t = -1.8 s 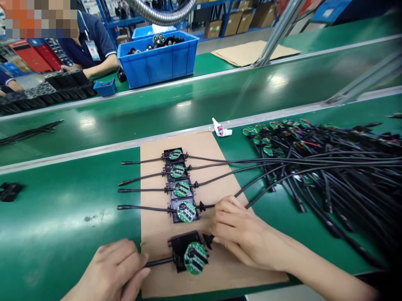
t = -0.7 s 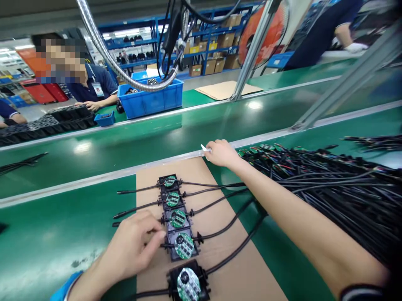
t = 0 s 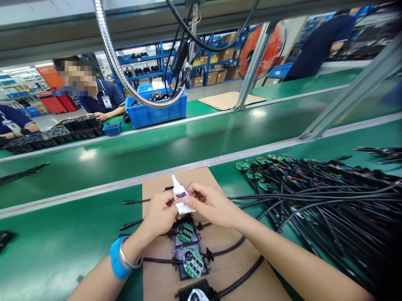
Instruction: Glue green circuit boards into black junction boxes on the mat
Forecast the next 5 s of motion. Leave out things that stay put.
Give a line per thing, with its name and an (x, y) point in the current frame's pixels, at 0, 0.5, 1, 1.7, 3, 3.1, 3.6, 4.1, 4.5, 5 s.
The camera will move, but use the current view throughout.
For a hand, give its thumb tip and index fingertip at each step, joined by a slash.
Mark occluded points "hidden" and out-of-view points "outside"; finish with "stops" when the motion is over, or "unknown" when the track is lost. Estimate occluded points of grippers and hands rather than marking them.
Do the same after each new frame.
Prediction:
white glue tube: (181, 197) (186, 195) (186, 191) (180, 191) (167, 179) (167, 179) (166, 179) (171, 179) (168, 178) (169, 191)
left hand: (187, 201)/(184, 208) (184, 196)/(182, 205) (186, 198)/(184, 200) (183, 193)/(187, 197) (181, 226)/(184, 205) (181, 227)/(183, 205) (181, 227)/(183, 206) (181, 227)/(183, 207) (180, 227)/(182, 206) (179, 245)/(185, 230)
right hand: (182, 200)/(187, 200) (189, 198)/(188, 193) (186, 205)/(190, 203) (185, 198)/(190, 198) (170, 183)/(176, 184) (170, 183)/(175, 184) (171, 184)/(177, 184) (175, 183)/(180, 185) (172, 182)/(177, 184) (173, 196)/(181, 198)

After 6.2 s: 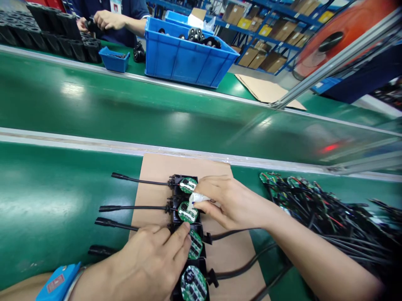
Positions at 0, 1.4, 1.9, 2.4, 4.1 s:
white glue tube: (198, 199) (214, 242) (222, 248) (197, 290) outside
left hand: (177, 265)/(190, 238) outside/(189, 277) outside outside unknown
right hand: (197, 203)/(202, 206) (214, 252)/(216, 250) (219, 259)/(223, 257) outside/(206, 300) outside

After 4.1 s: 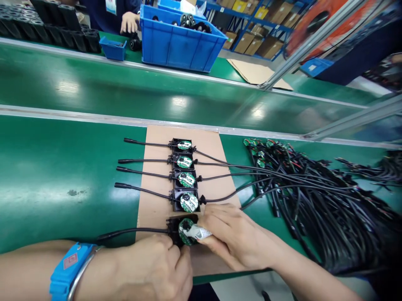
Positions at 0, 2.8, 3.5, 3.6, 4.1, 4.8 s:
white glue tube: (199, 232) (234, 132) stops
green circuit board with cables: (187, 231) (190, 231) (195, 236) (195, 235) (185, 226) (183, 225)
right hand: (203, 237)/(203, 238) (228, 229)/(220, 221) (247, 264)/(224, 260) (241, 264)/(221, 264) (210, 251)/(191, 233) (209, 253)/(185, 231)

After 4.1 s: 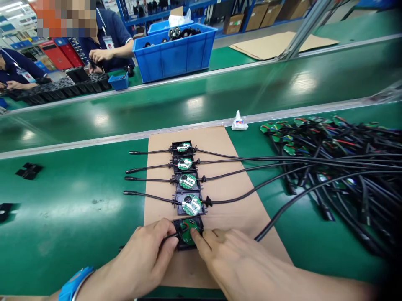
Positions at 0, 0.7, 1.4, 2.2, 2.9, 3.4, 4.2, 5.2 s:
left hand: (172, 237)/(174, 241) (162, 234)/(170, 239) (163, 239)/(175, 225) (178, 246)/(189, 241) (182, 257)/(200, 232) (185, 255)/(201, 231) (173, 203)/(176, 204) (169, 198)/(173, 205)
right hand: (219, 260)/(196, 238) (219, 262)/(190, 236) (216, 259)/(193, 238) (217, 253)/(213, 257) (219, 237)/(215, 244) (218, 229)/(214, 240) (226, 214)/(219, 221) (205, 213)/(194, 207)

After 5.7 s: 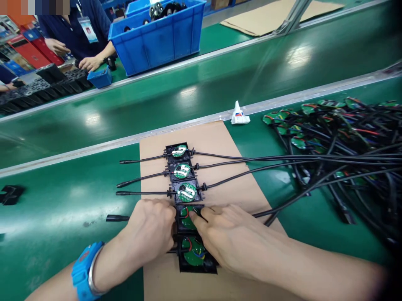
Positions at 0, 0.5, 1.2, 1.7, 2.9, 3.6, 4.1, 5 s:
green circuit board with cables: (188, 217) (192, 219) (194, 219) (193, 216) (193, 216) (192, 225) stops
left hand: (161, 222)/(167, 225) (167, 240)/(180, 215) (183, 235)/(196, 234) (179, 239)/(203, 227) (183, 238)/(204, 223) (168, 214)/(181, 204) (166, 195)/(168, 199) (164, 192)/(169, 194)
right hand: (208, 230)/(198, 226) (209, 234)/(201, 225) (221, 231)/(225, 241) (222, 222)/(220, 231) (219, 218)/(215, 226) (215, 203)/(208, 205) (212, 202)/(220, 212) (196, 200)/(191, 196)

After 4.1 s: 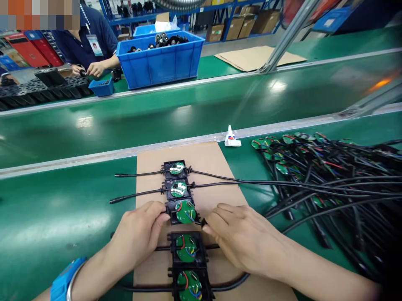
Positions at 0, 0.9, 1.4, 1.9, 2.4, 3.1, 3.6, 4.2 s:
left hand: (163, 215)/(164, 218) (161, 210)/(165, 213) (160, 215)/(166, 216) (173, 224)/(184, 223) (168, 230)/(192, 215) (175, 230)/(192, 211) (153, 190)/(156, 189) (158, 188)/(163, 187)
right hand: (210, 225)/(216, 235) (193, 220)/(187, 215) (196, 225)/(190, 218) (202, 214)/(203, 220) (203, 210)/(205, 216) (202, 208)/(200, 216) (203, 186)/(198, 183) (197, 189)/(190, 190)

